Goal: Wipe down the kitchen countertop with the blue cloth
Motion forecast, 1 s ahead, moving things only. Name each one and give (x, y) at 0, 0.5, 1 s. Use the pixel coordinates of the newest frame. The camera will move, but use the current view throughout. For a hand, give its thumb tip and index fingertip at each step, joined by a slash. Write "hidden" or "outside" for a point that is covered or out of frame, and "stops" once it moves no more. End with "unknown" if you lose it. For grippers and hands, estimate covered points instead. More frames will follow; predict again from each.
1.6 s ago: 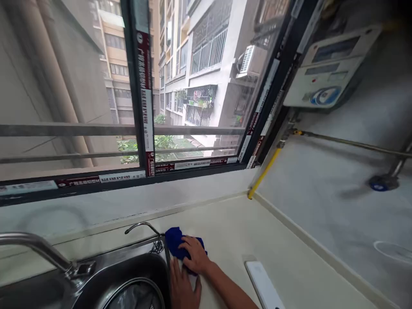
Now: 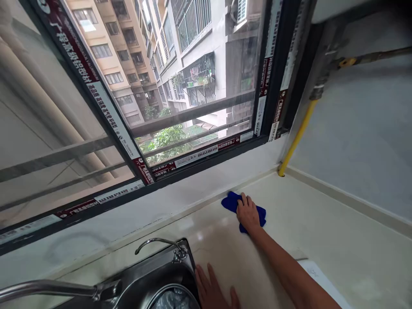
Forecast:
blue cloth: (243, 211) (200, 230) (190, 234)
right hand: (239, 206)/(237, 201) (193, 230)/(186, 224) (181, 230)/(176, 228)

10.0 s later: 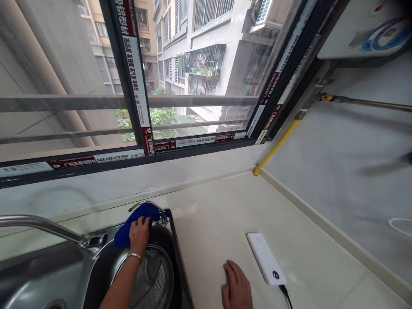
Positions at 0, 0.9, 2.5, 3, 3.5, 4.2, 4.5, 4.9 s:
blue cloth: (136, 222) (165, 234) (173, 235) (181, 266) (175, 235) (176, 240) (183, 257) (176, 237)
left hand: (146, 225)/(150, 219) (170, 237)/(168, 231) (177, 230)/(174, 225) (185, 264)/(184, 254) (183, 231)/(180, 223) (184, 243)/(181, 231) (189, 261)/(183, 248) (185, 238)/(177, 228)

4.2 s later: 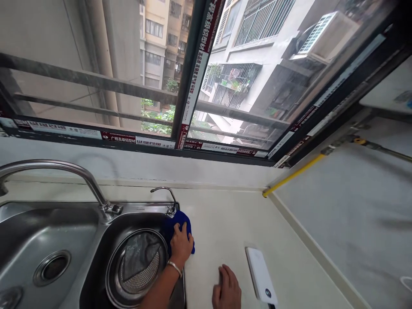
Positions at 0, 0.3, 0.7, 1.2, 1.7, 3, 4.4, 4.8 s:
blue cloth: (179, 229) (182, 246) (179, 227) (178, 223) (179, 233) (180, 238) (173, 295) (175, 245)
left hand: (186, 234)/(185, 223) (187, 251)/(183, 239) (187, 230)/(181, 220) (186, 227)/(181, 217) (188, 237)/(185, 226) (186, 245)/(185, 232) (188, 290)/(189, 282) (187, 242)/(186, 236)

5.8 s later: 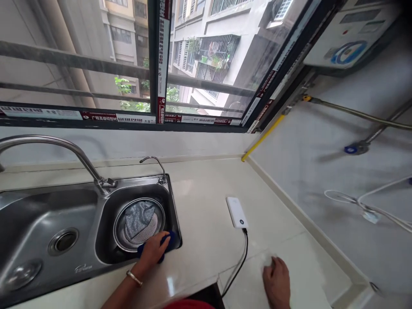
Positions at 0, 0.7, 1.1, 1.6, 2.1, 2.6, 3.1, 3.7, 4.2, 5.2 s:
blue cloth: (158, 244) (169, 239) (170, 241) (171, 240) (180, 228) (195, 223) (198, 230) (202, 252) (206, 231) (211, 212)
left hand: (168, 237)/(170, 235) (180, 245)/(184, 246) (181, 243)/(183, 243) (181, 244)/(183, 243) (189, 219)/(192, 221) (202, 239)/(205, 231) (203, 243)/(207, 239) (208, 269)/(211, 264) (214, 242)/(216, 238) (213, 203)/(212, 202)

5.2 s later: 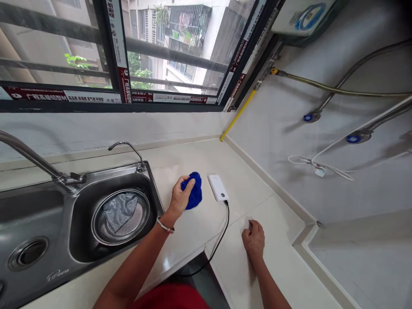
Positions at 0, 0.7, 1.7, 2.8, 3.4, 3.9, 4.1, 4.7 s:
blue cloth: (192, 191) (190, 213) (186, 206) (183, 204) (177, 192) (196, 206) (198, 211) (182, 187)
left hand: (193, 181)/(192, 181) (202, 234)/(206, 223) (196, 224)/(199, 218) (192, 223)/(195, 216) (192, 202)/(192, 196) (208, 222)/(211, 216) (207, 231)/(211, 225) (194, 196)/(196, 192)

